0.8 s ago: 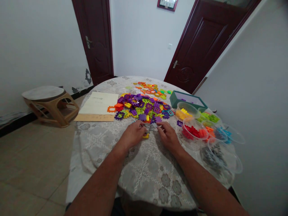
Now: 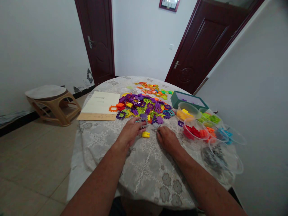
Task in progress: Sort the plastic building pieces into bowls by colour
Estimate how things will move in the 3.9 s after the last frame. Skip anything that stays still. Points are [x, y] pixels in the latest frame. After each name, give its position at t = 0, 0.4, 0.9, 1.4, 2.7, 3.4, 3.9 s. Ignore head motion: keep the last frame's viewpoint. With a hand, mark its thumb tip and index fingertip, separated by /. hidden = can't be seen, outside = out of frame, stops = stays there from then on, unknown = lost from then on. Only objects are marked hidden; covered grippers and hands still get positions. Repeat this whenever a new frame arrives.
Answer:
bunch of grey gear pieces: [142, 123] [145, 124] [148, 126] [147, 129] [153, 134] [156, 129] [153, 125]
left hand: [145, 124]/[143, 119] [151, 128]/[149, 121] [149, 127]/[148, 122] [154, 129]/[151, 126] [160, 135]/[157, 129] [162, 130]/[162, 126] [157, 122]/[156, 118]
right hand: [158, 133]/[157, 134] [159, 129]/[157, 127] [157, 129]/[155, 126] [154, 129]/[156, 126] [155, 127]/[154, 125] [155, 128]/[154, 124] [155, 130]/[155, 125]

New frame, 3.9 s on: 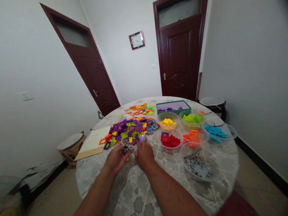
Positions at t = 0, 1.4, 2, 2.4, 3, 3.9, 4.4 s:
bunch of grey gear pieces: [127, 149] [128, 146] [125, 144] [129, 143] [135, 148] [162, 137] [196, 163]
left hand: [126, 145]/[125, 142] [125, 141]/[128, 140] [122, 140]/[122, 136] [126, 146]/[128, 136] [133, 155]/[137, 141] [126, 141]/[128, 137] [119, 138]/[120, 136]
right hand: [138, 152]/[138, 146] [139, 147]/[137, 144] [137, 165]/[135, 158] [140, 149]/[139, 145] [136, 149]/[135, 143] [163, 137]/[163, 130] [200, 149]/[201, 144]

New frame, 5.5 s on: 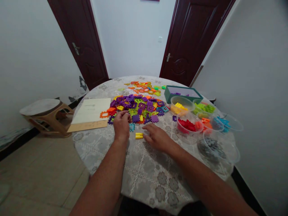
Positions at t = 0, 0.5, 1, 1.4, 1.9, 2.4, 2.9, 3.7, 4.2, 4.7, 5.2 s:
yellow building block: [139, 136] [152, 129] [156, 125] [157, 124] [157, 124] [156, 122] [153, 125] [169, 113] hidden hidden hidden
yellow building block: [141, 118] [141, 118] [144, 121] [146, 123] [148, 125] [148, 119] [151, 123] [168, 112] hidden hidden hidden
bunch of purple gear pieces: hidden hidden hidden hidden hidden hidden hidden [157, 119] [157, 119] [156, 120] [150, 125]
left hand: [129, 114]/[128, 112] [138, 123]/[140, 114] [143, 125]/[142, 115] [147, 131]/[145, 128] [144, 127]/[145, 125] [145, 124]/[146, 124] [147, 127]/[149, 128] [138, 120]/[139, 119] [134, 121]/[135, 116] [140, 126]/[141, 121] [145, 129]/[145, 125]
right hand: [145, 136]/[142, 129] [151, 131]/[149, 125] [155, 126]/[154, 123] [156, 125]/[155, 122] [156, 125]/[155, 121] [156, 124]/[154, 120] [154, 128]/[151, 123] [168, 115]/[166, 110] [179, 102]/[176, 97] [155, 124]/[156, 116] [151, 130]/[150, 123]

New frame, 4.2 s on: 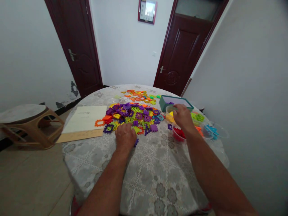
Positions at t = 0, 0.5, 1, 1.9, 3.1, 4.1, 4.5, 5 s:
bunch of purple gear pieces: [154, 128] [153, 129] [147, 134] [147, 128] [141, 130] [139, 130] [142, 131] [140, 130]
left hand: [132, 129]/[132, 125] [138, 134]/[138, 129] [142, 138]/[143, 134] [142, 130]/[144, 127] [140, 127]/[139, 126] [138, 125]/[137, 125] [144, 129]/[142, 125] [140, 130]/[138, 124]
right hand: [174, 111]/[172, 107] [152, 133]/[152, 125] [148, 139]/[147, 131] [149, 129]/[146, 126] [154, 127]/[154, 120] [155, 130]/[159, 126] [142, 136]/[142, 126] [152, 125]/[157, 122]

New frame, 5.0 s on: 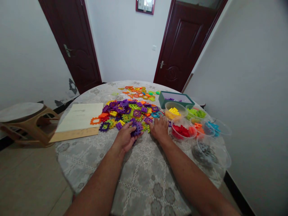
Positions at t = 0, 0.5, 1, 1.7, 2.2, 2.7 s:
right hand: [151, 123]/[156, 119] [152, 122]/[155, 120] [158, 133]/[155, 129] [148, 124]/[149, 125] [149, 126]/[148, 122] [146, 128]/[146, 119]

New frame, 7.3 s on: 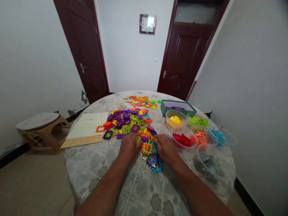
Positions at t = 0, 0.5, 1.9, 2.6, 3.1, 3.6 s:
grey square gear piece: [153, 160] [153, 160] [148, 140] [138, 137] [138, 136] [149, 137]
dark purple gear piece: [152, 162] [152, 162] [152, 162] [152, 157] [152, 146] [155, 140]
left hand: [140, 141]/[139, 135] [149, 155]/[151, 143] [147, 139]/[144, 131] [141, 138]/[140, 134] [139, 142]/[140, 133] [149, 143]/[148, 137]
right hand: [159, 142]/[154, 138] [156, 150]/[154, 143] [155, 144]/[150, 140] [153, 164]/[149, 152] [156, 146]/[150, 141] [152, 143]/[150, 138]

